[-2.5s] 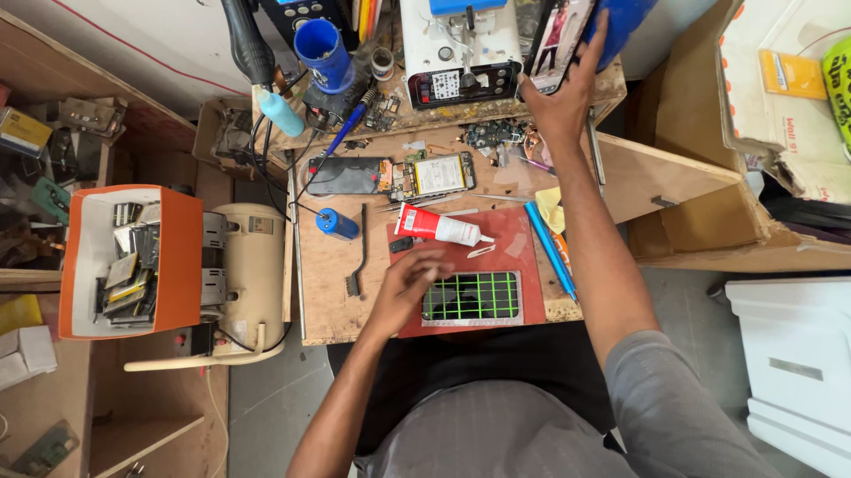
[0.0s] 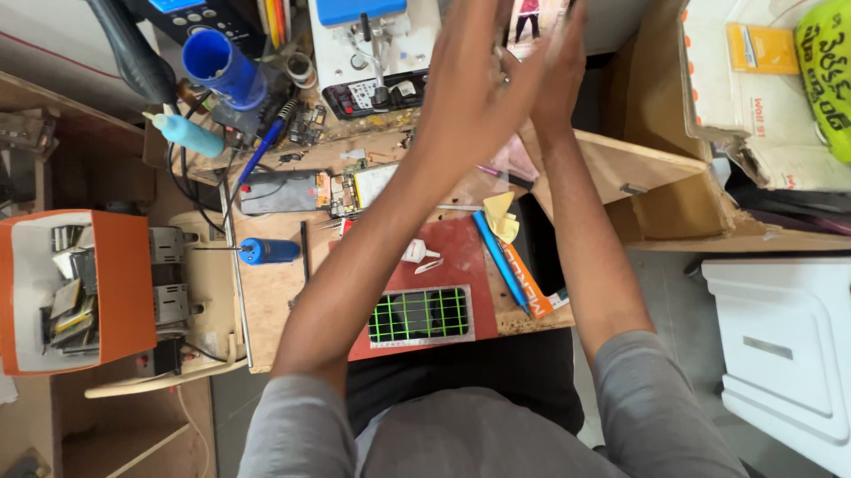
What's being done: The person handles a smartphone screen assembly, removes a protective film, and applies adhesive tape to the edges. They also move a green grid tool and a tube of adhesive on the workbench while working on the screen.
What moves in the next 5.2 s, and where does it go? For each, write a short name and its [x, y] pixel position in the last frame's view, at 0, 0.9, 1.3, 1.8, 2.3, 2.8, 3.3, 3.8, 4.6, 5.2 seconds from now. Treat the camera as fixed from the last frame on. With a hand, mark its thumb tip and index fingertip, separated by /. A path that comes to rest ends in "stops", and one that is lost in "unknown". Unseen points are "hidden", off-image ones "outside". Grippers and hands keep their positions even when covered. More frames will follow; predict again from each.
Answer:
phone wrapped in green rubber bands: [419, 316] [419, 316] [419, 316] [419, 316] [416, 309] [409, 308] [409, 309] [399, 298] [403, 297] [382, 316]
black screen assembly with red tabs: [285, 191] [285, 191] [285, 191] [285, 191] [285, 191] [285, 191] [285, 191] [285, 191] [274, 186] [350, 180]
left hand: [539, 46]/outside [314, 309]/[319, 303] [314, 311]/[319, 306] [353, 327]/[331, 303] [383, 348]/[366, 292] [385, 349]/[367, 295] [385, 356]/[366, 295] [375, 339]/[350, 291] [375, 335]/[353, 285] [358, 357]/[335, 308]
right hand: [503, 51]/outside [567, 7]/[554, 22] [585, 8]/[567, 2] [514, 199]/[514, 208] [431, 349]/[417, 292] [424, 346]/[405, 295] [421, 352]/[403, 296] [408, 336]/[389, 288] [300, 213]/[277, 169] [360, 227]/[361, 166]

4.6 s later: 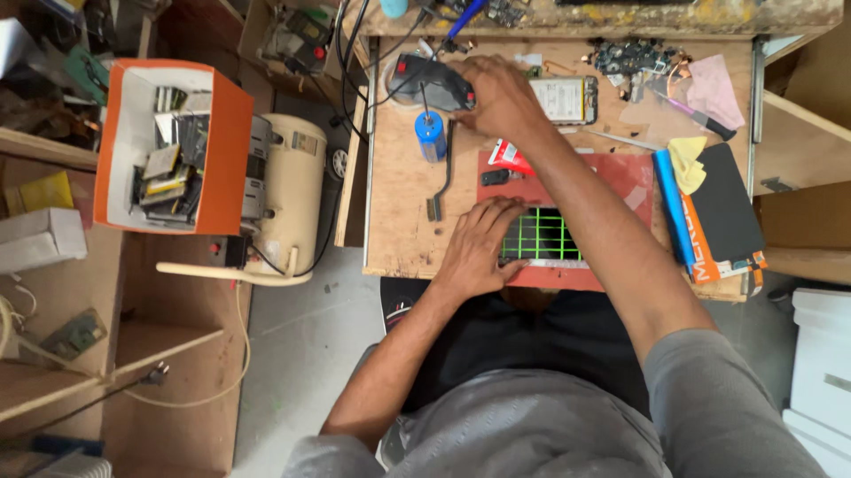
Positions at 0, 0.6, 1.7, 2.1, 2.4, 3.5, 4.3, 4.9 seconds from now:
phone wrapped in green rubber bands: [548, 235] [525, 250] [472, 252] [475, 254] [472, 254] [495, 246] [521, 260] [604, 179]
bubble wrap pouch: [556, 262] [556, 262] [556, 262] [556, 262] [556, 262] [498, 209] [513, 224] [438, 209]
black screen assembly with red tabs: [435, 84] [535, 92] [697, 203] [657, 205] stops
left hand: [523, 265]/[524, 203] [511, 282]/[504, 222] [488, 282]/[460, 233] [489, 287]/[463, 238] [486, 284]/[459, 238] [494, 294]/[478, 235] [496, 302]/[502, 241] [441, 215]/[418, 187]
right hand: [459, 119]/[455, 61] [543, 143]/[571, 71] [667, 243]/[714, 206] [616, 243]/[666, 198] [653, 194]/[697, 157] [537, 219]/[527, 205] [519, 250]/[515, 246] [632, 209]/[616, 178]

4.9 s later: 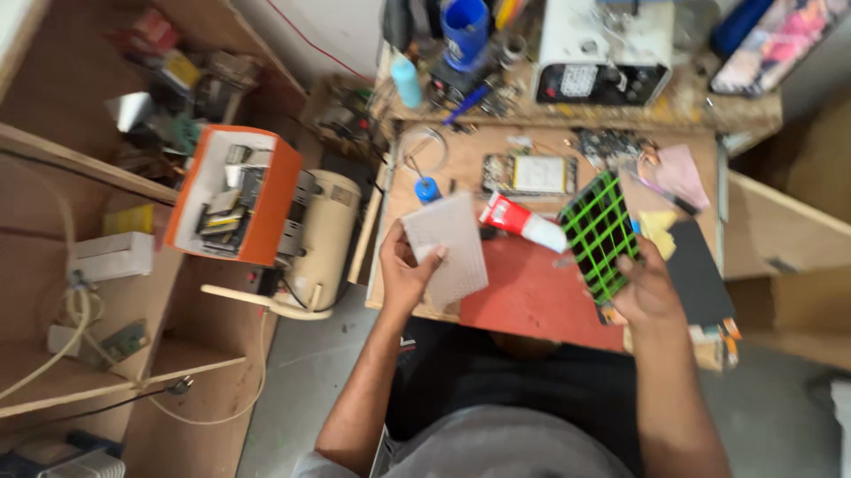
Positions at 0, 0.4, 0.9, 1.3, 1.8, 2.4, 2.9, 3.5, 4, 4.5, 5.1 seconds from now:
phone wrapped in green rubber bands: [600, 236] [591, 243] [637, 235] [664, 242] [676, 249] [583, 235] [560, 260] [539, 277] [534, 275] [527, 272] [521, 290]
bubble wrap pouch: [447, 248] [464, 258] [485, 265] [500, 282] [502, 279] [539, 284] [531, 283] [536, 280] [535, 276] [529, 272] [519, 286]
left hand: [446, 252]/[428, 226] [466, 269]/[471, 216] [513, 286]/[491, 230] [479, 288]/[414, 250] [523, 314]/[528, 245] [560, 315]/[539, 241] [556, 311]/[542, 235] [568, 310]/[543, 240] [568, 312]/[542, 239] [539, 315]/[529, 237] [516, 294]/[521, 283]
right hand: [619, 263]/[606, 235] [643, 251]/[589, 219] [674, 270]/[605, 219] [705, 278]/[636, 224] [708, 287]/[655, 226] [588, 288]/[589, 210] [540, 313]/[587, 211] [541, 321]/[545, 241] [535, 315]/[536, 274] [540, 344]/[549, 252] [528, 317]/[529, 289]

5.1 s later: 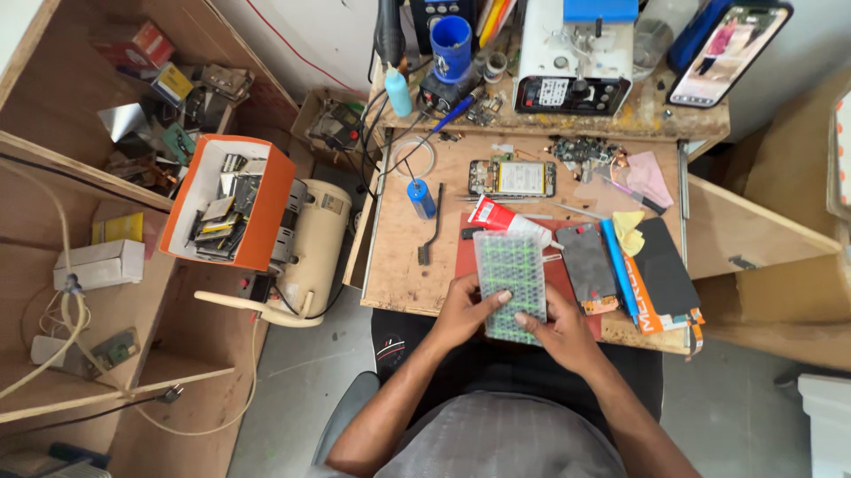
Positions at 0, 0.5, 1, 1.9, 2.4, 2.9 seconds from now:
phone wrapped in green rubber bands: [512, 291] [527, 265] [539, 237] [561, 259] [568, 258] [546, 249]
bubble wrap pouch: [511, 287] [529, 261] [541, 234] [562, 257] [569, 256] [547, 247]
left hand: [508, 295]/[512, 285] [507, 289]/[497, 287] [518, 263]/[506, 258] outside outside unknown
right hand: [519, 318]/[519, 290] [523, 310]/[525, 276] [519, 260]/[523, 225] [568, 290]/[568, 261] [573, 292]/[577, 259] [552, 281]/[553, 249]

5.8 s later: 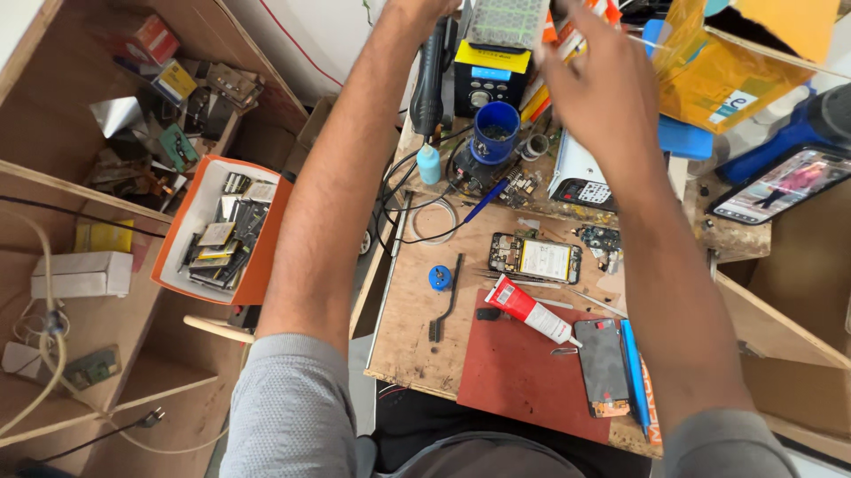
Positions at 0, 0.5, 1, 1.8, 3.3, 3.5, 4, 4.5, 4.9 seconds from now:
black screen assembly with red tabs: [602, 366] [602, 366] [602, 366] [595, 371] [611, 439] [578, 433] [563, 428] stops
red and white glue tube: [531, 312] [531, 312] [531, 312] [531, 312] [549, 327] [524, 291] [419, 305] [391, 374] [410, 372]
blue rotary tool with metal needle: [440, 278] [440, 278] [438, 297] [407, 329] [403, 341] stops
small black cap: [488, 313] [488, 313] [488, 313] [488, 313] [488, 313] [488, 313] [488, 313] [521, 274] [576, 150]
right hand: [544, 56]/[557, 18] [623, 341]/[616, 305] [613, 449]/[606, 413] [586, 425]/[628, 408] [642, 469]/[642, 460] [601, 465]/[598, 450] [514, 388]/[518, 362] [529, 297]/[528, 280] [573, 181]/[584, 173]

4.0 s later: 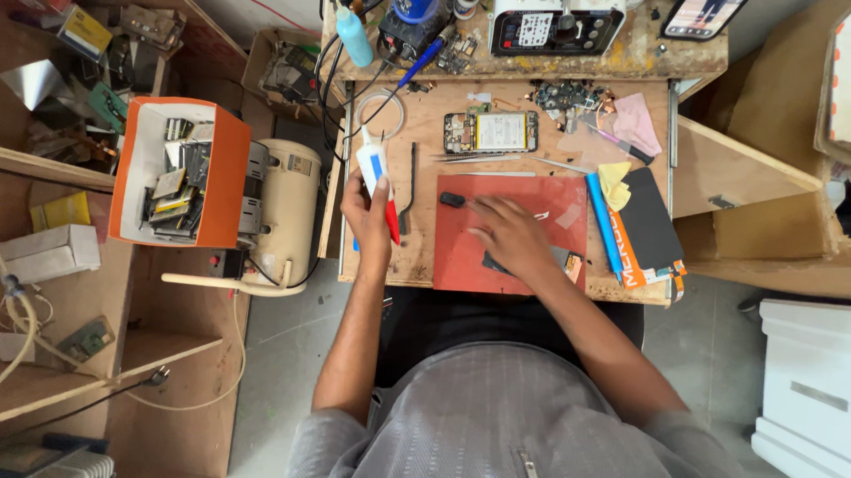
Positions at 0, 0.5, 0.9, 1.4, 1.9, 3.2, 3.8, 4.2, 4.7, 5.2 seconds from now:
red and white glue tube: [378, 183] [366, 257] [384, 252] [382, 252] [389, 251] [430, 198] stops
small black cap: [452, 199] [475, 138] outside outside hidden hidden hidden hidden hidden hidden
left hand: [386, 182]/[376, 167] [368, 249]/[362, 235] [384, 247]/[377, 230] [386, 247]/[380, 230] [396, 246]/[387, 228] [451, 202]/[425, 173] stops
right hand: [477, 234]/[477, 209] [478, 146]/[474, 128] outside outside [483, 55]/[491, 7] [551, 222]/[557, 187] [678, 70]/[708, 31] [678, 76]/[701, 35] [678, 71]/[701, 29] [695, 52]/outside

